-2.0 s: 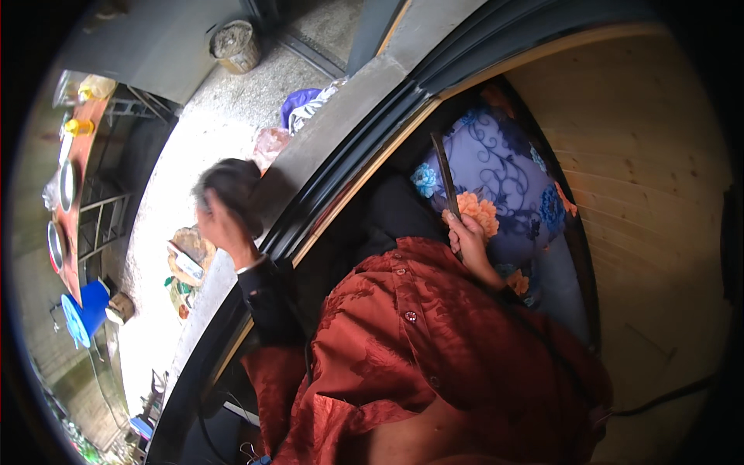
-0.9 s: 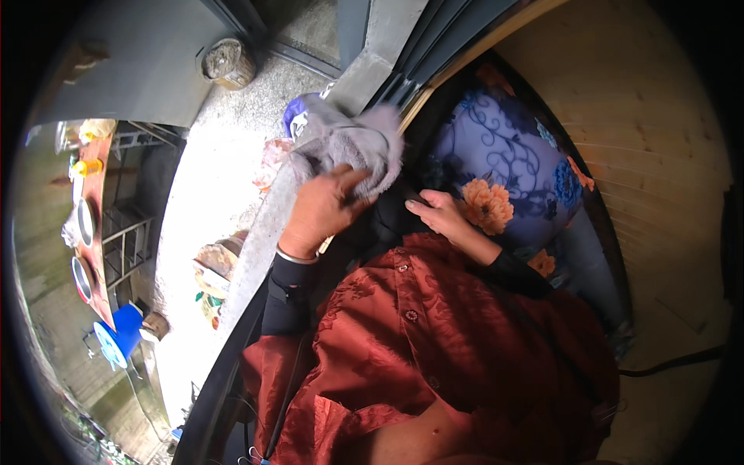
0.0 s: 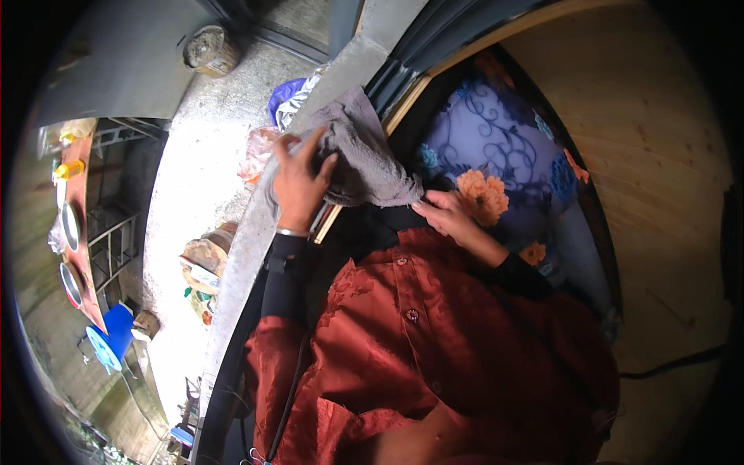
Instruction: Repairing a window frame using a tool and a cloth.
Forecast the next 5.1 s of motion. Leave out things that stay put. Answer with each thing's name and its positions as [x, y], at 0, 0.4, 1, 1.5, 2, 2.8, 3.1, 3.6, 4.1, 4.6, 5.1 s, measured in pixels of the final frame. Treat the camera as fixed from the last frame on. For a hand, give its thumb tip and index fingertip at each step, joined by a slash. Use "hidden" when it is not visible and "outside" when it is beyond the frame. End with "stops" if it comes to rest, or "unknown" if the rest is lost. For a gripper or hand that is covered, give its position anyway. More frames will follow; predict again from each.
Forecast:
grey-purple cloth: [352, 157] [348, 146] [340, 140] [349, 117] [354, 110] [387, 83] [368, 87] [353, 88] [358, 87] [346, 108] [353, 104]
dark metal chisel: [423, 199] [429, 190] [388, 170] [388, 148] [380, 147] [359, 117] [353, 127] [368, 121] [372, 126] [378, 150] [385, 135]
left hand: [329, 158]/[311, 133] [315, 158]/[314, 139] [374, 127]/[359, 145] [395, 108]/[376, 118] [397, 108]/[377, 112] [393, 86]/[377, 99] [387, 98]/[363, 109] [385, 92]/[364, 105] [396, 93]/[372, 101] [394, 120]/[370, 132] [397, 108]/[379, 117]
right hand: [415, 205]/[420, 215] [429, 204]/[439, 216] [395, 166]/[389, 187] [390, 131]/[383, 151] [387, 135]/[375, 154] [369, 96]/[355, 111] [364, 116]/[346, 135] [372, 108]/[361, 124] [371, 123]/[360, 144] [380, 144]/[369, 164] [383, 133]/[373, 149]

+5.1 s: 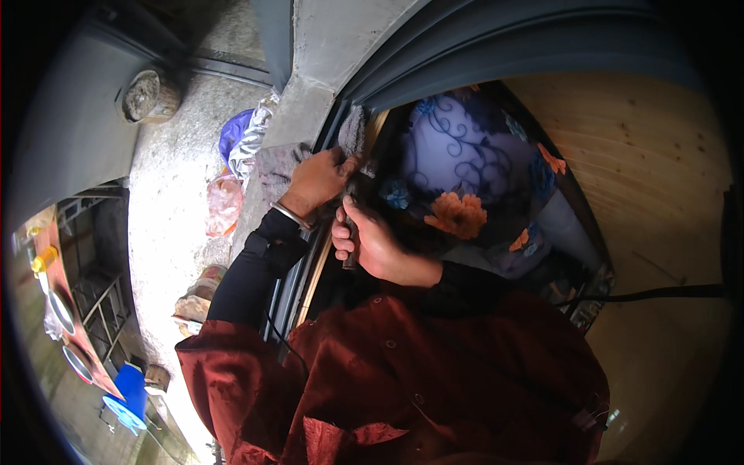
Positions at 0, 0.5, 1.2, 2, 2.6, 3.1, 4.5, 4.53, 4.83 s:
grey-purple cloth: [308, 158] [333, 147] [356, 159] [394, 151] [398, 146] [393, 144] [355, 199] [353, 202] [335, 239]
dark metal chisel: [351, 198] [329, 196] [393, 152] [410, 109] [405, 122] [388, 112] [298, 114] [297, 116] [295, 161]
left hand: [358, 156]/[340, 164] [353, 150]/[336, 159] [379, 114]/[382, 129] [372, 109]/[391, 110] [376, 105]/[399, 106] [370, 99]/[393, 102] [336, 189]/[354, 178] [333, 192]/[350, 180] [309, 229]/[321, 216]
right hand: [348, 195]/[341, 216] [321, 192]/[317, 209] [414, 132]/[366, 150] [415, 95]/[406, 106] [408, 108]/[401, 113] [377, 103]/[384, 109] [272, 88]/[294, 105] [271, 91]/[292, 108] [278, 138]/[292, 156]

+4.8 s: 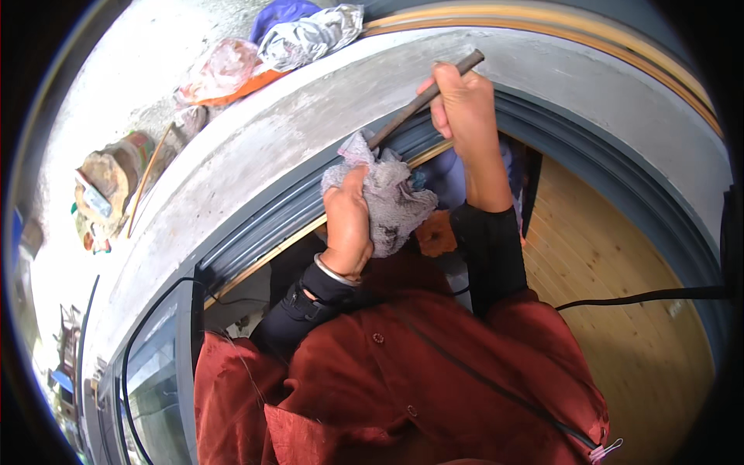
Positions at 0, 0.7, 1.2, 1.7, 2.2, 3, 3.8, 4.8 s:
grey-purple cloth: [384, 195] [337, 211] [307, 205] [367, 164] [321, 178] [446, 206] [429, 167] [272, 245]
dark metal chisel: [425, 98] [360, 128] [370, 150] [413, 165] [427, 168] [522, 205] [489, 114] [282, 209]
left hand: [362, 165]/[382, 162] [300, 195]/[318, 188] [321, 194]/[318, 213] [410, 185]/[368, 170] [262, 173]/[262, 162] [453, 165]/[465, 179] [416, 118]/[433, 125] [220, 227]/[234, 208]
right hand: [437, 65]/[424, 89] [370, 92]/[371, 120] [416, 128]/[393, 142] [433, 166]/[421, 160] [494, 185]/[469, 169] [573, 230]/[553, 217] [535, 92]/[513, 103] [289, 176]/[285, 197]

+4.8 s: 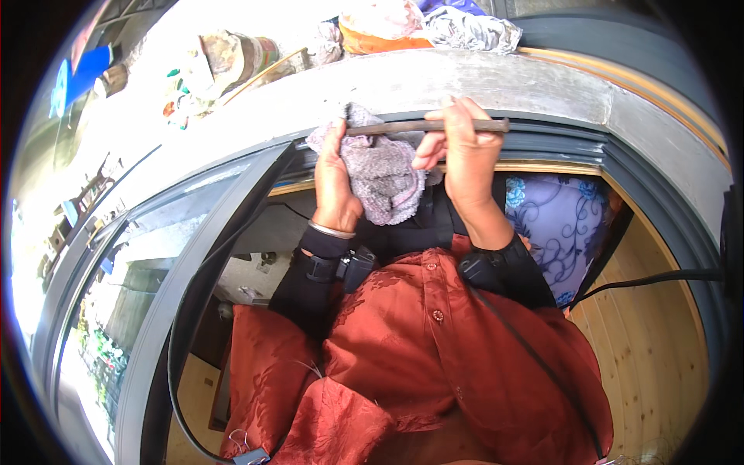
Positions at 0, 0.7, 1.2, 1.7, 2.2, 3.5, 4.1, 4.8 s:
grey-purple cloth: [378, 166] [398, 115] [396, 163] [384, 163] [376, 169] [341, 191] [260, 376] outside
dark metal chisel: [424, 126] [458, 111] [472, 118] [437, 104] [429, 149] [397, 155] [330, 199] [299, 457]
left hand: [341, 122]/[361, 116] [377, 75]/[394, 77] [371, 129]/[395, 132] [349, 135]/[381, 136] [339, 143]/[367, 142] [312, 176]/[325, 163] [231, 411]/[203, 347] unknown
right hand: [449, 100]/[430, 119] [520, 140]/[497, 128] [512, 102]/[492, 110] [456, 82]/[451, 102] [449, 136]/[441, 147] [454, 152]/[430, 151] [451, 162]/[392, 183] [505, 417]/outside

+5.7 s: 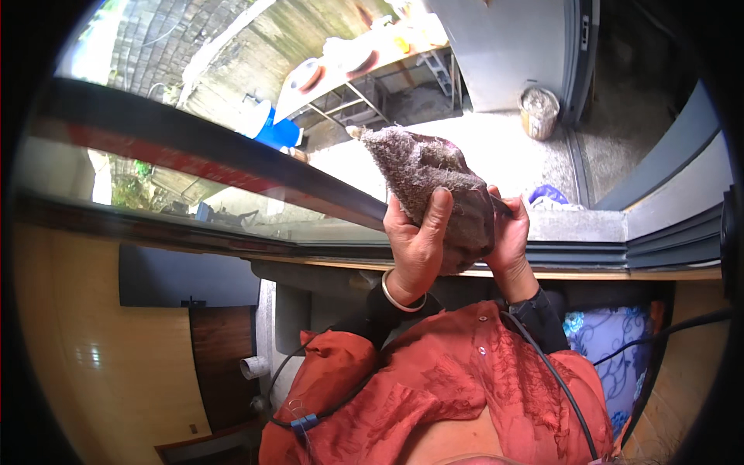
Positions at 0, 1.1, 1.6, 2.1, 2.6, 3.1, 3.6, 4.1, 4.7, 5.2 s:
grey-purple cloth: [432, 186] [523, 201] [506, 192] [505, 197] [514, 196] [499, 195] [485, 190] [466, 214] [485, 277] [479, 274]
dark metal chisel: [495, 202] [580, 225] [569, 227] [564, 230] [555, 223] [551, 235] [517, 209] [481, 239] [496, 265] [483, 255]
left hand: [440, 193]/[431, 175] [503, 170]/[501, 167] [477, 139]/[481, 151] [469, 143]/[476, 156] [502, 175]/[510, 182] [489, 177]/[488, 171] [475, 170]/[493, 174] [450, 204]/[464, 210] [472, 239]/[482, 242] [465, 244]/[479, 248]
right hand: [508, 201]/[490, 187] [616, 251]/[606, 233] [603, 253]/[593, 239] [593, 248]/[584, 237] [588, 245]/[580, 235] [594, 253]/[583, 243] [556, 240]/[545, 227] [544, 250]/[544, 227] [503, 276]/[498, 257] [492, 257]/[489, 254]

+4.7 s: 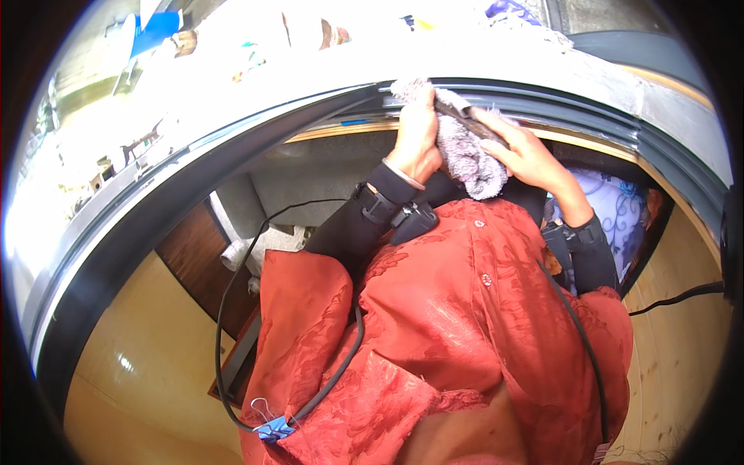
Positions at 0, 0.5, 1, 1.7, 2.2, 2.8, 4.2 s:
grey-purple cloth: [459, 142] [447, 128] [449, 130] [454, 129] [451, 149] [452, 149] [444, 134]
dark metal chisel: [474, 126] [451, 103] [448, 98] [462, 107] hidden hidden [464, 113]
left hand: [432, 85]/[449, 89] [421, 86]/[443, 91] [420, 89]/[444, 91] [435, 93]/[455, 100] [434, 96]/[445, 95] [438, 106]/[446, 102] [453, 103]/[463, 106]
right hand: [487, 145]/[477, 113] [467, 109]/[460, 102] [468, 104]/[452, 89] [482, 119]/[469, 100] [405, 92]/[395, 80] [385, 92]/[386, 88] [365, 73]/[366, 72]

